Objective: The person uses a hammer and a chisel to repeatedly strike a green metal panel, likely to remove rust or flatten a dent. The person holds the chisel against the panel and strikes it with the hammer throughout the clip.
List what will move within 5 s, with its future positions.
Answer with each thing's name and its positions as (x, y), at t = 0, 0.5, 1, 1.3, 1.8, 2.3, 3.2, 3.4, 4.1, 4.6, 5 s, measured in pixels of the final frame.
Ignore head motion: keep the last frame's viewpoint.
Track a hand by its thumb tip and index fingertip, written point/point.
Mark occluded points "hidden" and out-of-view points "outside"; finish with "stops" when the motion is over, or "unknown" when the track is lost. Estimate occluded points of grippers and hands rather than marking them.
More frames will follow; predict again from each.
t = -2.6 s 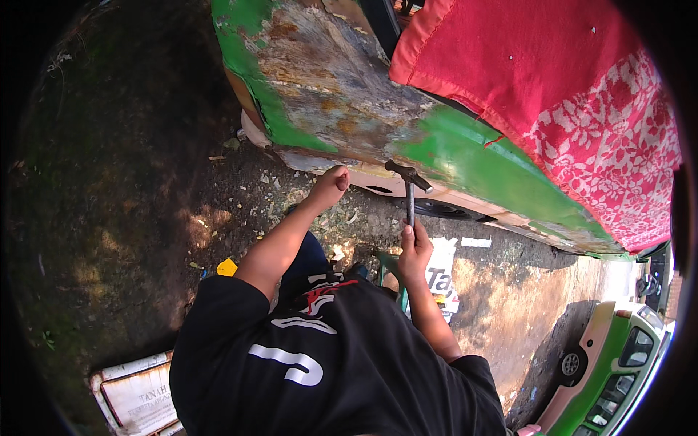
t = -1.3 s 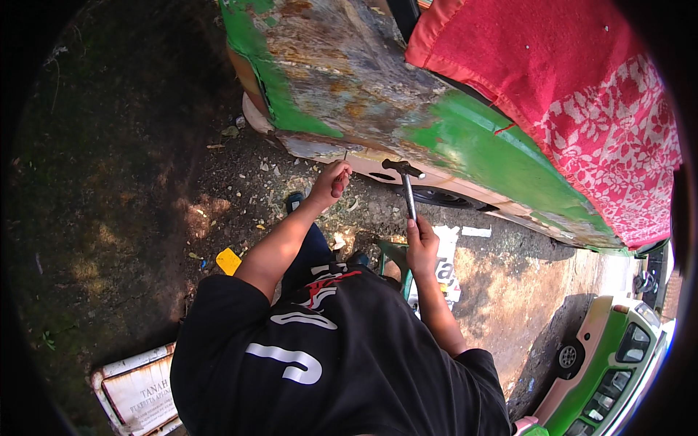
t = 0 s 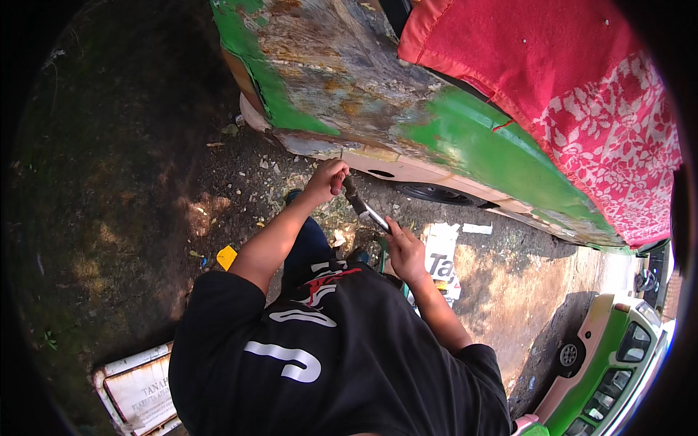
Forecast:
metal hammer: (371, 213) (387, 208) (407, 213) (425, 221) (416, 226) (416, 243) (417, 248) (403, 259) (383, 260) (385, 259) (385, 264)
red-handled chisel: (338, 178) (341, 180) (363, 177) (370, 186) (370, 187) (359, 178) (366, 197) (367, 201) (368, 197) (364, 197) (368, 192)
left hand: (342, 181)/(344, 174) (346, 182)/(348, 175) (364, 179)/(366, 175) (370, 187)/(372, 186) (373, 192)/(367, 188) (372, 178)/(360, 178) (366, 204)/(367, 200) (367, 206)/(367, 202) (369, 201)/(368, 197) (372, 202)/(364, 195) (369, 198)/(372, 194)
right hand: (387, 237)/(387, 217) (398, 233)/(400, 215) (410, 239)/(415, 223) (424, 247)/(430, 235) (414, 254)/(419, 240) (410, 263)/(416, 246) (399, 270)/(413, 259) (384, 276)/(398, 267) (364, 273)/(373, 267) (367, 273)/(377, 265) (362, 272)/(372, 264)

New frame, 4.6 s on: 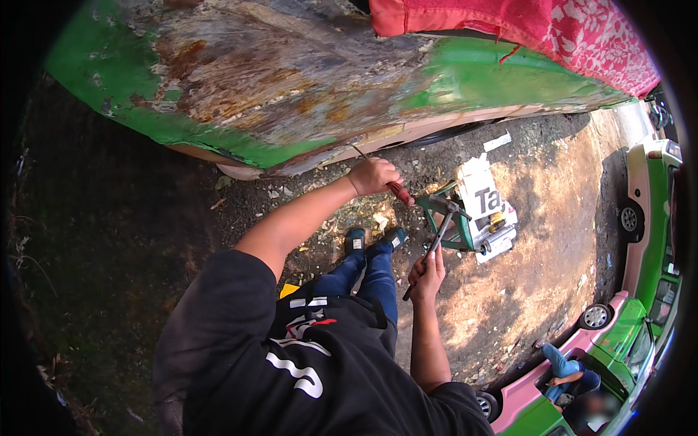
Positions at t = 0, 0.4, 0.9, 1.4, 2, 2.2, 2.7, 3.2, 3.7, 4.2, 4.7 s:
metal hammer: (442, 230) (445, 236) (448, 234) (451, 220) (448, 220) (451, 220) (450, 226) (443, 227) (440, 218) stops
red-handled chisel: (390, 183) (391, 175) (391, 170) (388, 168) (384, 165) (387, 171) (389, 175) (389, 178) (388, 174) stops
left hand: (401, 184)/(390, 181) (396, 180)/(397, 175) (398, 173)/(394, 170) (394, 172)/(392, 169) (391, 170)/(390, 165) (394, 174)/(389, 172) stops
right hand: (433, 253)/(437, 239) (428, 256)/(433, 242) (429, 250)/(434, 236) (432, 243)/(437, 227) (434, 242)/(439, 227) (440, 244)/(444, 228) (438, 246)/(438, 233) (434, 247)/(435, 235) (434, 238)/(435, 227) stops

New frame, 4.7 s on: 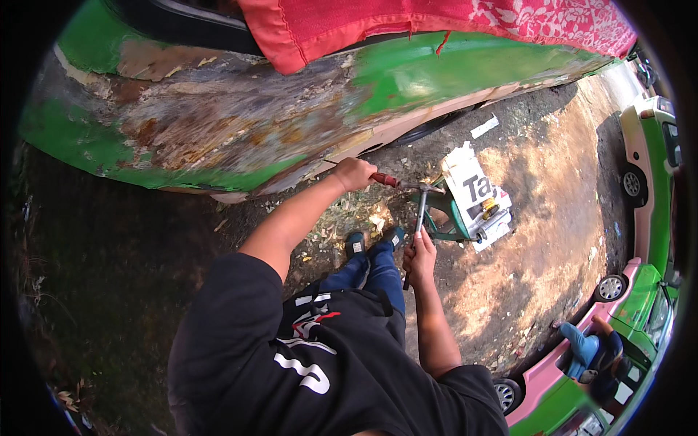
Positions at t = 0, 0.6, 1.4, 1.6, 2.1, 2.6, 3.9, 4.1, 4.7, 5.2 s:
metal hammer: (421, 211) (418, 210) (445, 214) (428, 214) (410, 202) (413, 200) (403, 219) (407, 221) (420, 220) (424, 206)
red-handled chisel: (369, 174) (365, 173) (365, 172) (364, 170) (364, 166) (362, 165) (336, 176) (343, 192) (342, 192) (333, 189)
left hand: (371, 180)/(368, 178) (370, 179)/(366, 177) (373, 174)/(370, 170) (371, 172)/(371, 168) (370, 167)/(372, 162) (370, 165)/(369, 159) (349, 176)/(341, 178) (355, 189)/(342, 190) (353, 184)/(341, 184) (346, 181)/(336, 184)
right hand: (421, 232)/(418, 221) (420, 230)/(416, 220) (428, 236)/(429, 223) (421, 238)/(423, 224) (413, 230)/(418, 215) (413, 226)/(419, 211) (403, 249)/(411, 231) (403, 246)/(409, 229) (413, 247)/(423, 227) (420, 239)/(425, 219)

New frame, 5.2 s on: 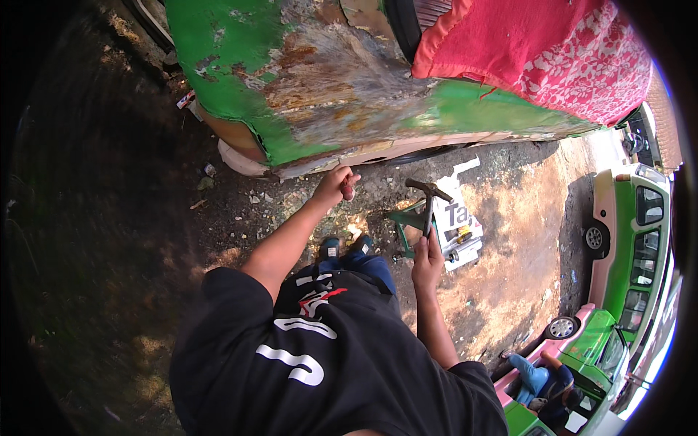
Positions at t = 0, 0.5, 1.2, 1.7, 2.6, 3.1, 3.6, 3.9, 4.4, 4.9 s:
metal hammer: (429, 213) (429, 191) (443, 194) (425, 192) (402, 213) (400, 187) (415, 184) (418, 179) (422, 184) (414, 184)
red-handled chisel: (347, 185) (351, 186) (359, 189) (353, 186) (361, 178) (355, 164) (354, 159) (344, 187) (350, 190) (351, 189)
left hand: (361, 181)/(350, 181) (364, 178)/(354, 179) (370, 181)/(359, 182) (363, 173)/(353, 178) (367, 165)/(358, 175) (364, 156)/(357, 165) (364, 153)/(356, 156) (352, 176)/(344, 184) (359, 176)/(354, 177) (355, 175)/(359, 177)
right hand: (421, 240)/(427, 224) (433, 215)/(428, 215) (449, 214)/(443, 217) (434, 213)/(431, 213) (415, 222)/(415, 213) (414, 204)/(414, 197) (417, 200)/(417, 195) (423, 197)/(421, 196) (433, 199)/(431, 202) (425, 201)/(421, 205)

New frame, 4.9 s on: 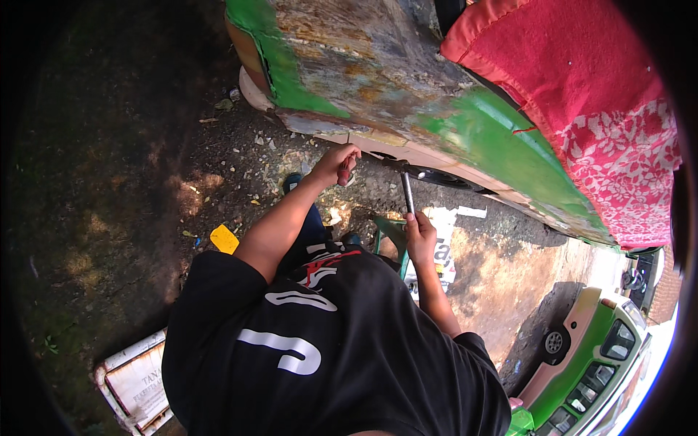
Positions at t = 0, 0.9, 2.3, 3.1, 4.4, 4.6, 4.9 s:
metal hammer: (408, 192) (402, 196) (395, 208) (421, 205) (417, 212) (403, 207) (404, 212)
red-handled chisel: (345, 167) (342, 165) (361, 156) (382, 159) (372, 159) (374, 160) (364, 157)
left hand: (355, 155)/(358, 159) (353, 159)/(350, 163) (364, 155)/(362, 152) (381, 156)/(377, 155) (372, 158)/(368, 156) (374, 158)/(370, 157) (365, 153)/(362, 151)
right hand: (409, 214)/(404, 216) (406, 217)/(404, 219) (394, 222)/(399, 215) (414, 225)/(412, 228) (408, 231)/(407, 230) (402, 226)/(402, 230) (403, 230)/(401, 237)

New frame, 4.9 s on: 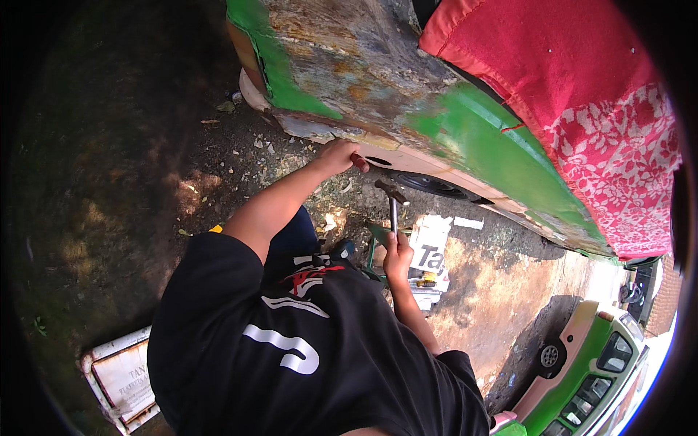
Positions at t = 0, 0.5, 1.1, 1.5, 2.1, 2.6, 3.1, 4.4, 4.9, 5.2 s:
metal hammer: (394, 214) (410, 216) (409, 214) (402, 205) (318, 176) (314, 172) (325, 184) (333, 178) stops
red-handled chisel: (356, 159) (346, 171) (321, 163) (314, 156) (317, 149) (319, 146) (314, 149) stops
left hand: (356, 156)/(353, 153) (358, 166)/(354, 163) (338, 151)/(334, 156) (330, 147)/(329, 152) (337, 143)/(329, 147) (338, 141)/(332, 147) (333, 140)/(329, 147) (329, 141)/(332, 143) stops
right hand: (392, 232)/(391, 239) (405, 236)/(401, 241) (407, 237)/(404, 246) (401, 228)/(399, 238) (344, 205)/(333, 179) (344, 205)/(330, 180) (343, 213)/(339, 189) (353, 209)/(351, 185) stops

